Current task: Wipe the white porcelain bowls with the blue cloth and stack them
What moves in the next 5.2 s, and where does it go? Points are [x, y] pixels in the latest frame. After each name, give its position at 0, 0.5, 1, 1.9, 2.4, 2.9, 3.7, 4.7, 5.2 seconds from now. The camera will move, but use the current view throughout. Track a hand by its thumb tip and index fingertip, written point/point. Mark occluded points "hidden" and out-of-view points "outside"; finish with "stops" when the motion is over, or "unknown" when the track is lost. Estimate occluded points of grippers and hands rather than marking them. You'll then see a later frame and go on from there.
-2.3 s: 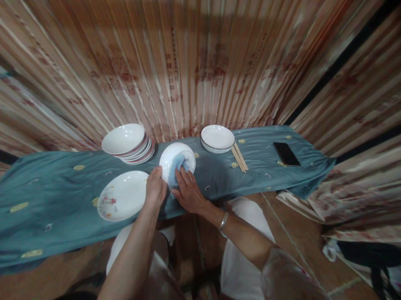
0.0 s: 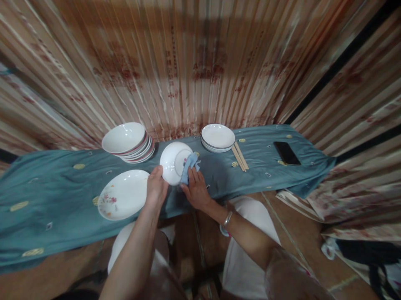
white floral porcelain bowl: [176, 163] [177, 162] [179, 162] [175, 163] [175, 163] [178, 163] [196, 165] [220, 146] [222, 137]
light blue cloth: [189, 166] [183, 171] [181, 166] [184, 156] [189, 158] [192, 163] [198, 195] [220, 180] [215, 169]
left hand: [164, 162]/[163, 169] [164, 163]/[164, 168] [165, 162]/[165, 167] [167, 164]/[166, 168] [167, 163]/[167, 168] [168, 163]/[166, 169] [186, 167]/[185, 174] [219, 162]/[227, 159] [221, 151]/[227, 150]
right hand: [181, 185]/[188, 169] [175, 194]/[182, 173] [172, 191]/[177, 170] [175, 173]/[182, 155] [180, 172]/[188, 156] [181, 180]/[190, 165] [193, 181]/[192, 185] [219, 163]/[218, 167] [219, 153]/[218, 155]

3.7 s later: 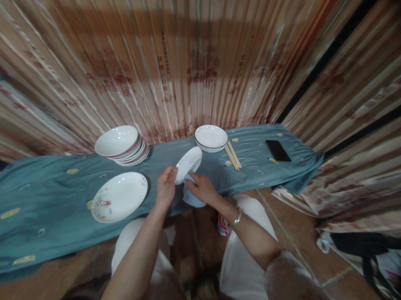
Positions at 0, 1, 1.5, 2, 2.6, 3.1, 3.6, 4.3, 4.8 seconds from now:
white floral porcelain bowl: [188, 165] [209, 147] [211, 138] stops
white floral porcelain bowl: [120, 197] [120, 197] [120, 197] [120, 197] [120, 197] [120, 197] [120, 198] [164, 173] [178, 172]
light blue cloth: [192, 195] [213, 179] [208, 169] [213, 161] [209, 165] [170, 187] [154, 198] [192, 183] [181, 166]
left hand: [178, 168]/[178, 174] [211, 162]/[219, 158] [214, 151]/[220, 150] [217, 149]/[220, 149] [209, 149]/[214, 142] [136, 175]/[133, 164] [103, 210]/[99, 206] [150, 182]/[141, 175] [167, 175]/[161, 170]
right hand: [187, 181]/[186, 185] [211, 162]/[211, 166] [212, 153]/[211, 155] [215, 153]/[214, 153] [212, 156]/[210, 156] [166, 181]/[169, 184] [144, 190]/[147, 191] [188, 174]/[187, 172] [186, 170]/[184, 161]

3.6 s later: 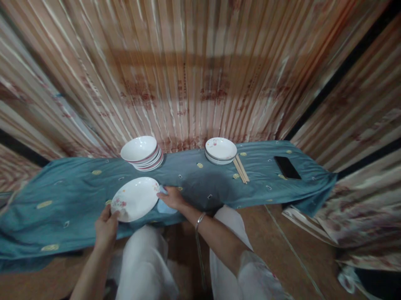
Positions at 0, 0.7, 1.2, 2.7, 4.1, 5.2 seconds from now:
white floral porcelain bowl: [135, 199] [177, 179] [189, 180] [193, 178] stops
light blue cloth: [165, 203] [201, 192] [192, 175] [185, 166] [204, 183] [182, 172]
left hand: [120, 209]/[117, 205] [165, 187]/[156, 180] [179, 182]/[173, 177] [178, 178]/[178, 170] [180, 175]/[180, 169] [178, 172]/[182, 171]
right hand: [157, 195]/[159, 196] [198, 183]/[197, 181] [196, 178]/[194, 170] [183, 175]/[181, 165] [204, 190]/[201, 190] [180, 183]/[176, 171]

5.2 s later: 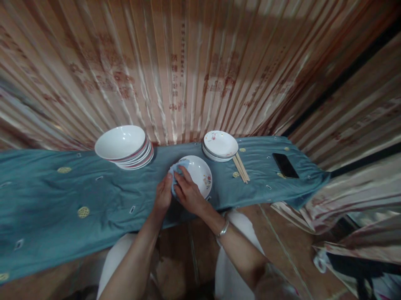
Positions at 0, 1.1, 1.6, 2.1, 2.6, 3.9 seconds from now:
white floral porcelain bowl: [193, 178] [193, 182] [190, 186] [186, 191] [189, 186] [180, 178]
light blue cloth: [177, 172] [192, 166] [192, 169] [178, 172] [200, 173] [177, 207]
left hand: [173, 173]/[177, 171] [184, 188]/[180, 169] [182, 188]/[180, 176] [178, 181]/[180, 184] [178, 178]/[180, 180] [168, 174]/[170, 174]
right hand: [175, 186]/[171, 172] [195, 160]/[192, 159] [196, 163]/[190, 161] [181, 173]/[176, 171] [204, 168]/[203, 172] [174, 199]/[177, 212]

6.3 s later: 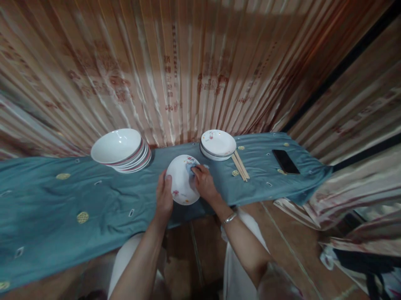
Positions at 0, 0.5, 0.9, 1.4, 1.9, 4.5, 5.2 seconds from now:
light blue cloth: [192, 170] [177, 171] [177, 184] [188, 191] [178, 189] [174, 178] [194, 170]
right hand: [196, 175]/[190, 170] [181, 174]/[175, 165] [178, 192]/[173, 195] [193, 195]/[188, 197] [180, 196]/[172, 195] [177, 183]/[171, 176] [196, 178]/[192, 170]

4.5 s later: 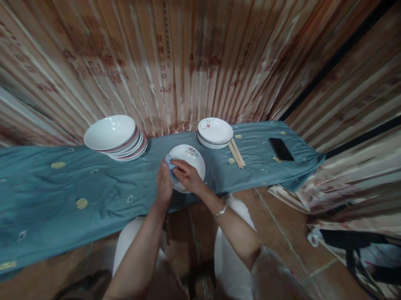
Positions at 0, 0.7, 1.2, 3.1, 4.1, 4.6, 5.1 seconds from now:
light blue cloth: [170, 164] [190, 158] [180, 176] [185, 178] [174, 157] [171, 179] [186, 180]
right hand: [173, 170]/[167, 163] [193, 166]/[188, 158] [182, 184]/[175, 177] [188, 184]/[184, 182] [176, 161]/[173, 151] [173, 187]/[167, 186] [190, 184]/[186, 185]

